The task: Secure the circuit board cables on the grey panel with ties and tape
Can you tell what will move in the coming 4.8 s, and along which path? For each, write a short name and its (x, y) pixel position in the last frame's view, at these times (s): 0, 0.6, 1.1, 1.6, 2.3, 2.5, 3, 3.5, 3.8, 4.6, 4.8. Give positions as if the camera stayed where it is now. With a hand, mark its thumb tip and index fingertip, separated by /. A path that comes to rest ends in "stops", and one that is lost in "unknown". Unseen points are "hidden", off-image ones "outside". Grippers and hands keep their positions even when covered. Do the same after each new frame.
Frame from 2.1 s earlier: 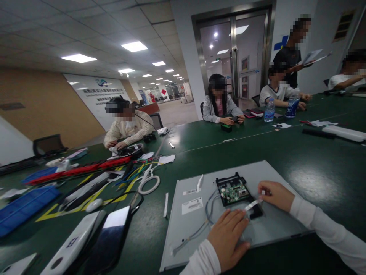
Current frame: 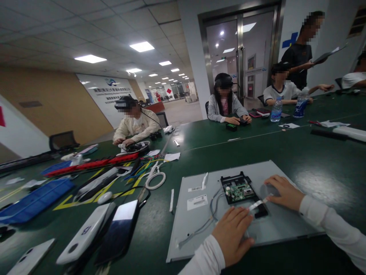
white tape strip: (257, 204) (257, 205) (257, 205) (257, 206) (252, 212) stops
white tape strip: (205, 180) (205, 180) (205, 180) (205, 180) (204, 181) (202, 185) (204, 188) (211, 195) (217, 200) stops
left hand: (255, 246)/(256, 220) (257, 246)/(256, 219) (253, 242)/(254, 219) (244, 232)/(248, 214) (203, 188)/(202, 180) (201, 189)/(203, 181) (203, 191)/(207, 185) (208, 199)/(213, 193) (205, 197)/(209, 192) (207, 199)/(210, 197) (207, 199)/(210, 198)
right hand: (268, 197)/(265, 185) (265, 199)/(262, 185) (270, 191)/(267, 178) (270, 189)/(267, 176) (256, 186)/(252, 179) (247, 186)/(243, 179) (221, 201)/(216, 186) (219, 198)/(217, 199) (223, 204)/(220, 204) (223, 206)/(221, 207) (223, 207)/(221, 209)

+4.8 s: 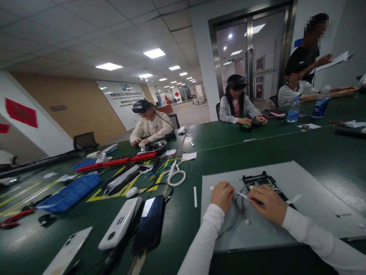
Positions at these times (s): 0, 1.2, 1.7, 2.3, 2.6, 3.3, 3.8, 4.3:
right hand: (252, 200)/(249, 202) (252, 201)/(249, 204) (252, 202)/(249, 204) (251, 204)/(250, 208) (252, 205)/(250, 208) (252, 205)/(249, 209) (256, 205)/(250, 209) (257, 205)/(255, 213)

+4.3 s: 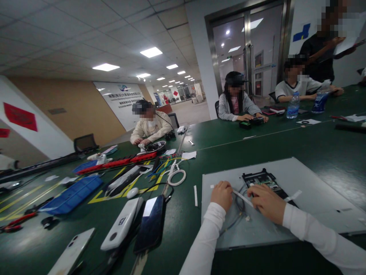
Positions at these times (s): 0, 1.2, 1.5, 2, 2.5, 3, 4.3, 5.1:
white tape strip: (196, 196) hidden hidden (196, 195) (197, 194) (197, 194) (242, 190) (251, 163)
left hand: (231, 192)/(234, 193) (194, 187)/(196, 183) (193, 187)/(195, 182) (192, 187)/(196, 180) (194, 185)/(198, 178) (195, 185)/(200, 178) (236, 183)/(233, 178) (229, 183)/(230, 179)
right hand: (256, 202)/(255, 210) (256, 203)/(254, 208) (257, 203)/(254, 208) (257, 202)/(254, 208) (256, 202)/(253, 208) (257, 202)/(254, 208) (250, 200)/(246, 197) (262, 163)/(259, 162)

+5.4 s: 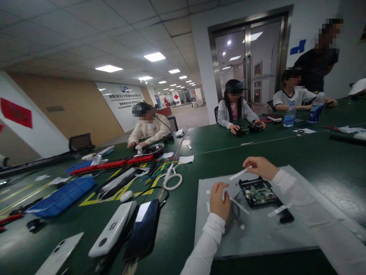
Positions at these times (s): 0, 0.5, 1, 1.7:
white tape strip: (238, 174) (238, 182) (240, 182) (241, 183)
left hand: (225, 194)/(230, 187) (231, 197)/(234, 186) (237, 199)/(239, 191) (239, 200)/(240, 191)
right hand: (247, 170)/(244, 167) (244, 176)/(242, 177) (245, 178)/(243, 178) (246, 177)/(245, 178)

